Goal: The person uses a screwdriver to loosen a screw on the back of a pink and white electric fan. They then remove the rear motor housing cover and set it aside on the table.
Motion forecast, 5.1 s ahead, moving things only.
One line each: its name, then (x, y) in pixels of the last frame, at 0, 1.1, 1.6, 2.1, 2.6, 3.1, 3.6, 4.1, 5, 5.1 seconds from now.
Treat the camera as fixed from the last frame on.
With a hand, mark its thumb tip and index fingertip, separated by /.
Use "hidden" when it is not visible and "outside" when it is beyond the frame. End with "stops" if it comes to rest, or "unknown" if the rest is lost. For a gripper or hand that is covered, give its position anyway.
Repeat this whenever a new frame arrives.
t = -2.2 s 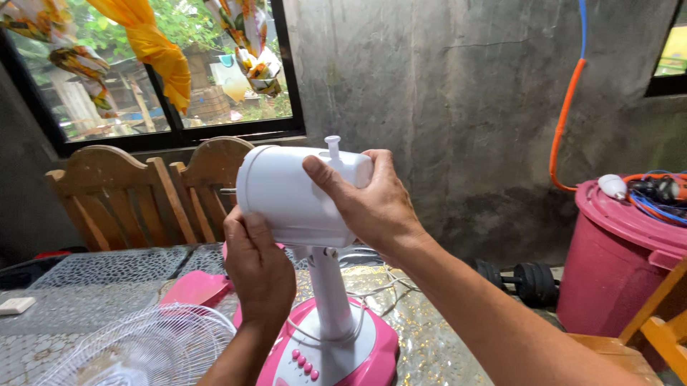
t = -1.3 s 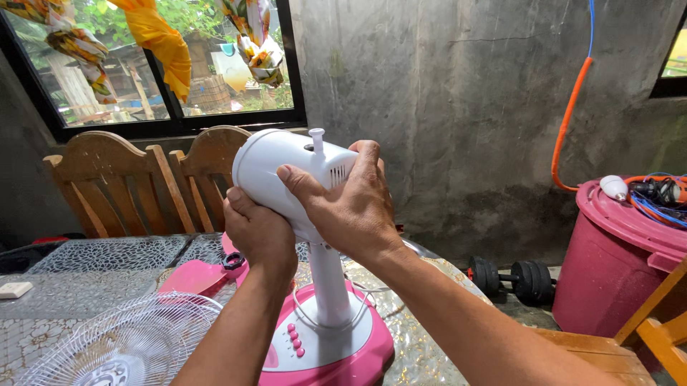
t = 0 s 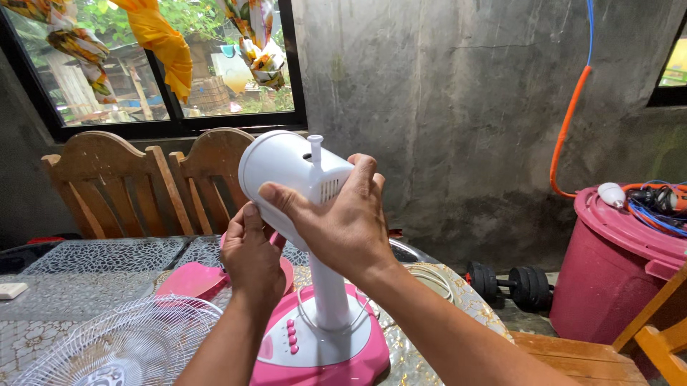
pink and white electric fan: (323, 268) (320, 262) (325, 261) (322, 257) (324, 262) (320, 251) (323, 257) stops
left hand: (246, 209)/(259, 204) (288, 125)/(307, 177) (304, 140)/(310, 185) (294, 124)/(304, 187) (328, 163)/(306, 181) (305, 155)/(298, 150) (346, 191)/(300, 176) (326, 197)/(284, 178) stops
right hand: (268, 194)/(348, 164) (334, 145)/(333, 155) (324, 137)/(313, 149) (317, 128)/(307, 141) (325, 125)/(317, 142) (344, 164)/(324, 163) (343, 172)/(328, 162) (339, 188)/(326, 183) (342, 181)/(329, 183) (342, 183)/(326, 185)

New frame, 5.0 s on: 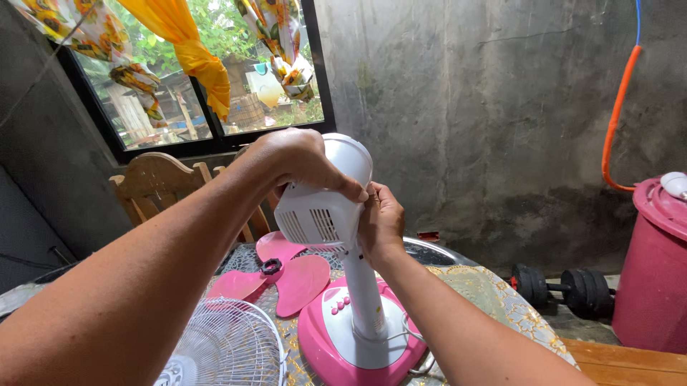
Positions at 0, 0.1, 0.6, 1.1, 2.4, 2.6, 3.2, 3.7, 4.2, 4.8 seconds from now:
pink and white electric fan: (355, 263) (354, 261) (348, 260) (348, 259) (350, 264) (348, 266) (347, 265) (349, 267) (348, 269) (341, 263)
left hand: (357, 200)/(313, 186) (352, 200)/(311, 185) (337, 191)/(308, 173) (309, 207)/(336, 161) (338, 219)/(347, 158) (325, 218)/(365, 147) (348, 222)/(376, 132) (373, 193)/(330, 161) (352, 204)/(338, 152) (324, 204)/(324, 152)
right hand: (369, 185)/(358, 189) (369, 187)/(355, 190) (364, 201)/(353, 197) (386, 215)/(371, 211) (375, 215)/(353, 192) (356, 262)/(344, 216) (361, 232)/(361, 191) (379, 199)/(366, 187) (369, 208)/(366, 194) (357, 219)/(375, 200)

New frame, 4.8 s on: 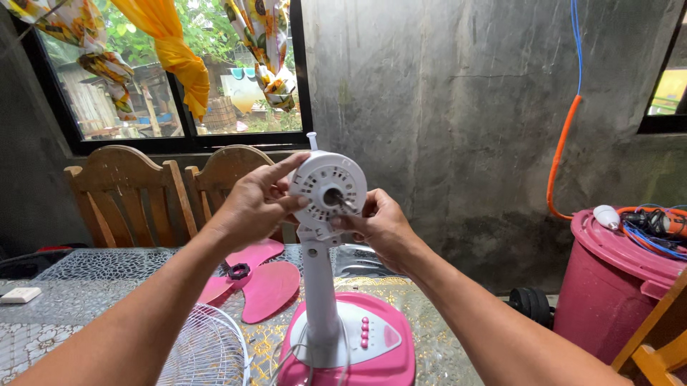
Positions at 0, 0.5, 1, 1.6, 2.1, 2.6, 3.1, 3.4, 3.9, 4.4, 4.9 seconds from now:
left hand: (305, 202)/(309, 155) (295, 180)/(287, 172) (300, 209)/(289, 205) (318, 226)/(297, 222) (319, 224)/(291, 219) (323, 224)/(296, 220) (296, 187)/(286, 207) (300, 176)/(287, 198) (287, 160)/(287, 193) (285, 157)/(294, 182) (285, 158)/(297, 185)
right hand: (334, 220)/(352, 204) (353, 207)/(352, 208) (355, 215)/(350, 211) (335, 220)/(340, 215) (323, 222)/(343, 214) (329, 210)/(337, 210) (353, 183)/(352, 211) (353, 170)/(353, 196) (345, 143)/(340, 182) (350, 144)/(334, 162) (350, 145)/(339, 165)

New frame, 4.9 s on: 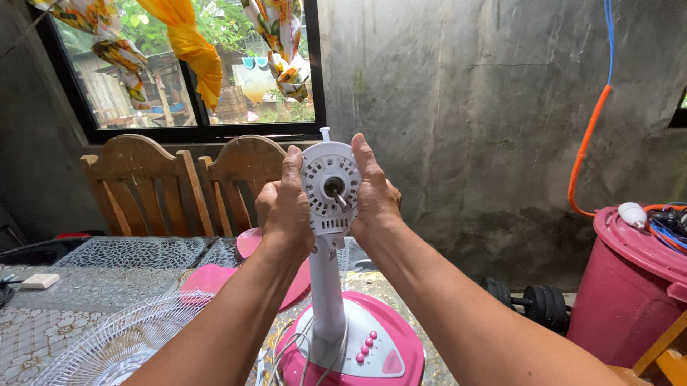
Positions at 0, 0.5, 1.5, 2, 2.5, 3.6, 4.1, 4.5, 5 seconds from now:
left hand: (291, 150)/(304, 179) (290, 169)/(290, 208) (291, 173)/(301, 209) (292, 168)/(301, 205) (288, 165)/(298, 195) (286, 175)/(283, 205) (283, 187)/(279, 203) (264, 205)/(301, 209) (273, 191)/(302, 202)
right hand: (360, 137)/(348, 158) (370, 161)/(357, 201) (355, 157)/(336, 193) (359, 155)/(330, 183) (351, 154)/(343, 194) (343, 178)/(346, 206) (346, 193)/(348, 203) stops

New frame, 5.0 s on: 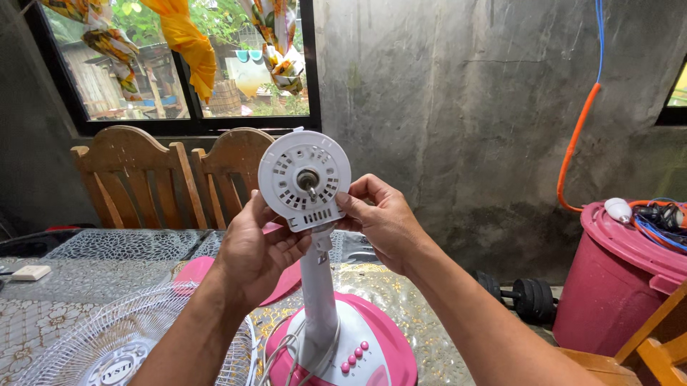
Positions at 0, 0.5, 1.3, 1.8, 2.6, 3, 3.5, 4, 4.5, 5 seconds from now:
pink and white electric fan: (316, 254) (315, 256) (314, 259) (312, 270) (310, 260) stops
left hand: (262, 186)/(293, 198) (261, 187)/(288, 199) (263, 175)/(261, 190) (263, 170)/(282, 185) (298, 175)/(277, 162) (301, 180)/(282, 161) (292, 181)/(277, 157) (302, 177)/(277, 157) (305, 178)/(296, 151) (296, 171)/(290, 150)
right hand: (340, 191)/(341, 199) (330, 197)/(338, 206) (322, 201)/(338, 196) (291, 233)/(334, 195) (310, 155)/(324, 154) (293, 163)/(325, 157) (298, 184)/(319, 160) (304, 174)/(319, 161) (302, 180)/(310, 154) (296, 186)/(307, 147)

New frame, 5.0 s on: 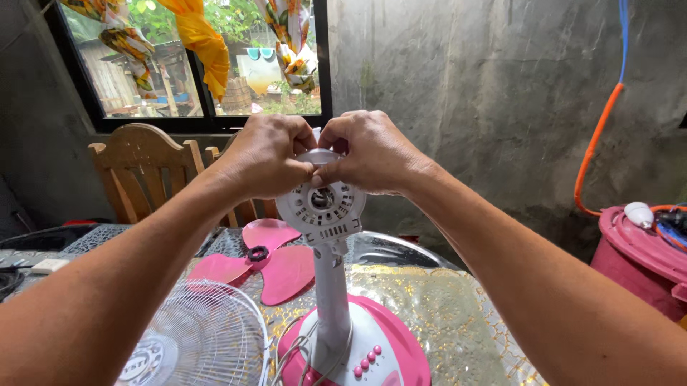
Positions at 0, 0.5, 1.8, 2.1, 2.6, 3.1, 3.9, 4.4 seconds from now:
left hand: (313, 173)/(306, 151) (308, 184)/(309, 162) (306, 180)/(297, 164) (303, 181)/(293, 166) (304, 169)/(295, 165) (309, 165)/(299, 154) (346, 197)/(300, 181) (311, 199)/(311, 155)
right hand: (314, 189)/(324, 149) (311, 191)/(323, 157) (330, 182)/(343, 157) (328, 177)/(354, 162) (343, 158)/(353, 158) (354, 149)/(358, 154) (371, 140)/(359, 154) (411, 137)/(357, 163)

